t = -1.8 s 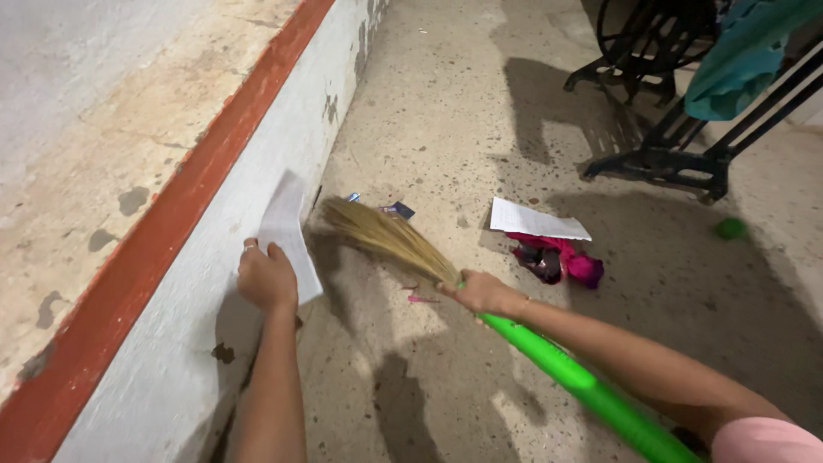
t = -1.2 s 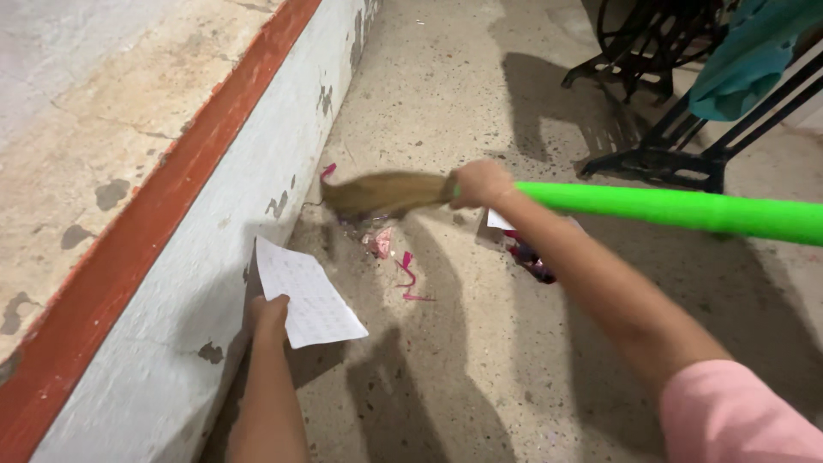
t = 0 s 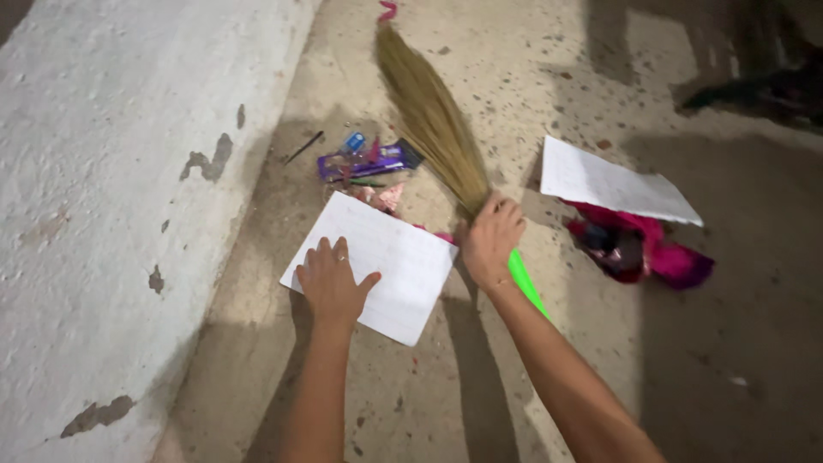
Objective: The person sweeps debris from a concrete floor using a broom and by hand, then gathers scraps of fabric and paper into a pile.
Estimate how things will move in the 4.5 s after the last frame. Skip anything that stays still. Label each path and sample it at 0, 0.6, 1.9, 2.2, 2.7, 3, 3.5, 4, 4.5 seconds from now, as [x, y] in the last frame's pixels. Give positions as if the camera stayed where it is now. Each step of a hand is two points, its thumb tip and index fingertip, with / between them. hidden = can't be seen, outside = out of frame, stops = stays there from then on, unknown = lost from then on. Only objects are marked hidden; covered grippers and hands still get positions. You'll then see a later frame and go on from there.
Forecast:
grass broom with green handle: [508, 251] [495, 241] stops
flat white sheet of notebook paper: [373, 268] [371, 275] [371, 275] [371, 275] [371, 275] [371, 275] [364, 273] [353, 288] [295, 337]
short green pencil: [368, 183] [374, 174] outside hidden hidden hidden hidden hidden hidden
left hand: [378, 276]/[338, 239] [318, 259]/[296, 242] [178, 255]/[158, 230] [130, 258]/[109, 236] [151, 265]/[126, 243] [260, 283]/[247, 271] [322, 302]/[282, 264] [303, 268]/[247, 277] [219, 337]/[208, 338]
right hand: [465, 218]/[487, 200] [390, 183]/[394, 180] outside unknown

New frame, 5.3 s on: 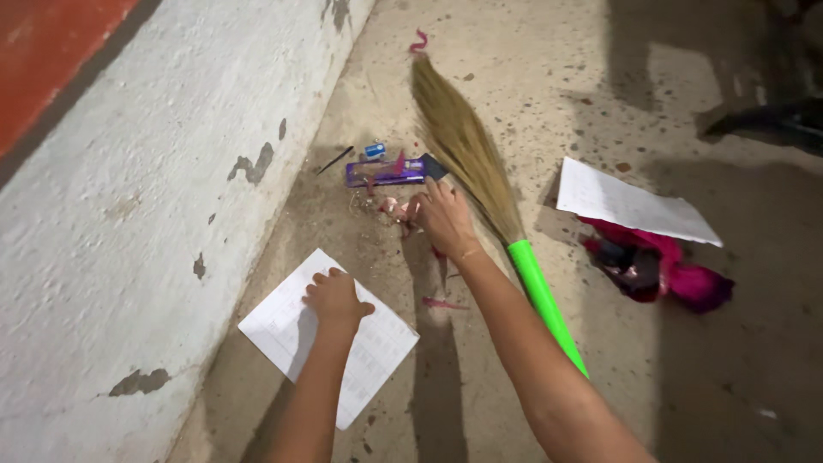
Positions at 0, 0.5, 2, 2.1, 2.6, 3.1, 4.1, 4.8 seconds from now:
flat white sheet of notebook paper: [329, 338] [332, 344] [328, 336] [326, 338] [330, 343] [324, 338] [314, 378] [314, 378]
purple Dairy Milk wrapper: [386, 172] [386, 172] [388, 163] [387, 162] [377, 172] [373, 186] [453, 236] [630, 248]
left hand: [369, 308]/[333, 274] [370, 321]/[347, 298] [367, 317]/[338, 297] [367, 320]/[339, 294] [364, 331]/[343, 305] [364, 313]/[327, 260] [376, 269]/[351, 226] [485, 316]/[485, 282]
right hand: [419, 216]/[417, 205] [411, 216]/[411, 189] [416, 196]/[417, 177] [418, 193]/[416, 177] [408, 196]/[397, 162] [418, 192]/[414, 180] [484, 220]/[484, 220] [598, 257]/[599, 261]

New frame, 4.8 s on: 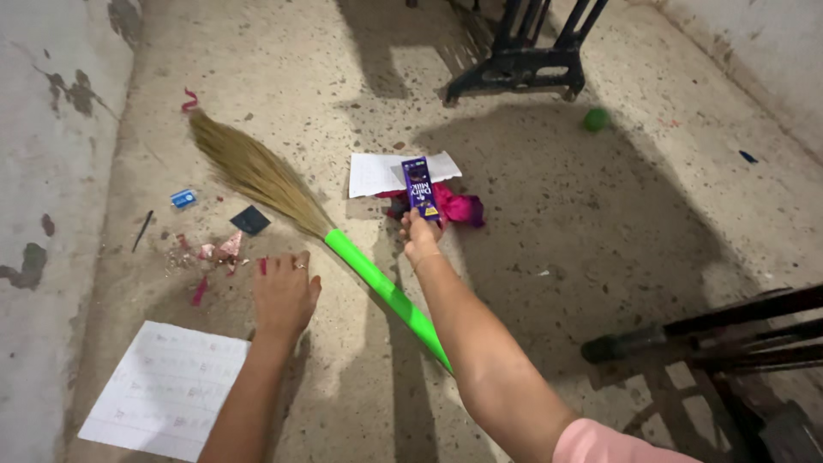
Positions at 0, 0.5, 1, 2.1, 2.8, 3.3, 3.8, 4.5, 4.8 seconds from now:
grass broom with green handle: [334, 238] [334, 238] [326, 234] [327, 225] [328, 273] [324, 262] [332, 288] [356, 267] [341, 282]
flat white sheet of notebook paper: [174, 392] [174, 392] [171, 381] [161, 401] [174, 401] [169, 401] [161, 408] [169, 429] [173, 430]
left hand: [318, 281]/[305, 254] [296, 275]/[280, 259] [232, 342]/[207, 325] [226, 365]/[186, 331] [225, 374]/[169, 353] [221, 373]/[163, 353] [215, 377]/[154, 360] [223, 412]/[163, 381] [228, 417]/[168, 383]
right hand: [412, 209]/[414, 211] [400, 223]/[417, 231] [333, 256]/[338, 226] [334, 238]/[302, 195] [302, 254]/[287, 212] [306, 253]/[281, 227] [295, 314]/[252, 286] [314, 267]/[285, 243] [304, 277]/[282, 247]

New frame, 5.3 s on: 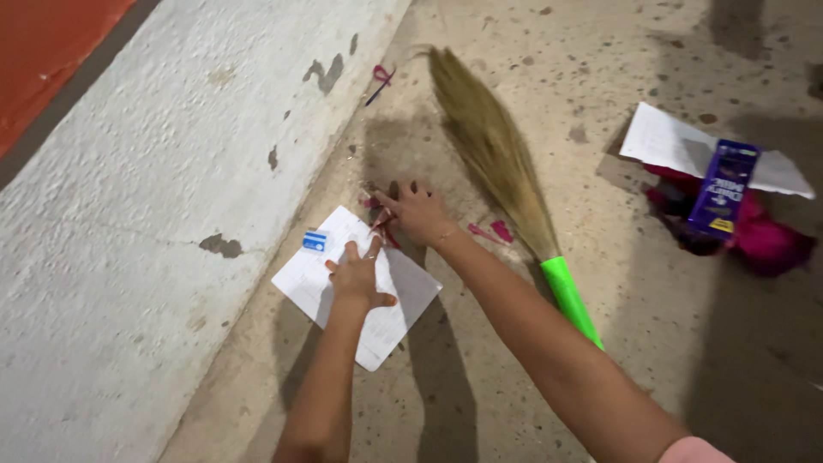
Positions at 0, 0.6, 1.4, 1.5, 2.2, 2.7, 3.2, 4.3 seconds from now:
grass broom with green handle: [553, 265] [553, 265] [553, 265] [553, 265] [553, 265] [557, 248] [638, 142] [593, 249]
small blue packet: [314, 240] [314, 240] [344, 286] [346, 286] [336, 291] [329, 294] stops
black square scrap: [427, 198] [366, 259] [344, 306] [350, 304] [320, 315] stops
crumpled pink foil scrap: [383, 221] [384, 253] [385, 308] stops
left hand: [393, 306]/[374, 237] [374, 285]/[343, 250] [360, 307]/[338, 274] [366, 298]/[341, 267] [386, 273]/[375, 245] [402, 285]/[386, 248] [402, 285]/[379, 247] [404, 295]/[379, 238]
right hand: [393, 227]/[377, 192] [373, 234]/[364, 220] [435, 254]/[435, 240] [466, 243]/[470, 218] [453, 217]/[458, 195] [519, 186]/[538, 138] [537, 139]/[506, 114] [545, 223]/[507, 190]

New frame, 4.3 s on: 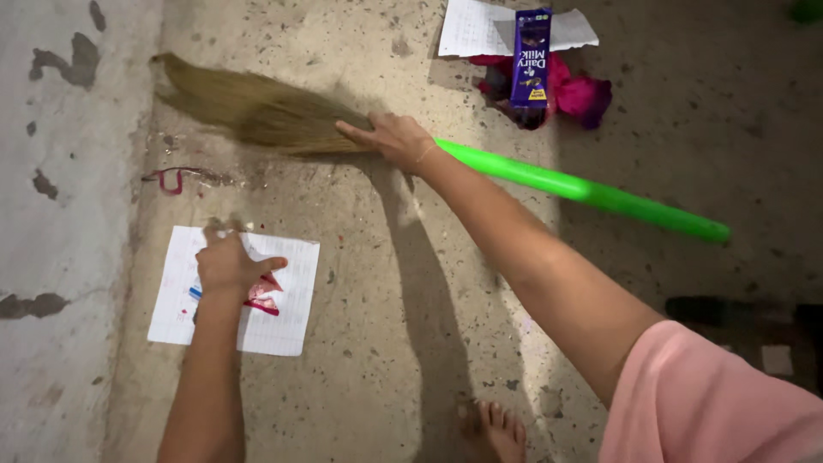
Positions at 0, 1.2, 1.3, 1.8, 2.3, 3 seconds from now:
grass broom with green handle: [440, 149] [435, 171] [438, 174] [475, 166] [478, 192] [480, 213]
left hand: [283, 266]/[231, 222] [279, 271]/[218, 233] [281, 270]/[220, 234] [284, 272]/[225, 242] [286, 275]/[229, 250] [258, 293]/[241, 279]
right hand: [389, 140]/[337, 120] [306, 170]/[265, 153] [306, 187]/[267, 178] [320, 136]/[302, 132] [327, 195]/[286, 187] [323, 213]/[283, 179]

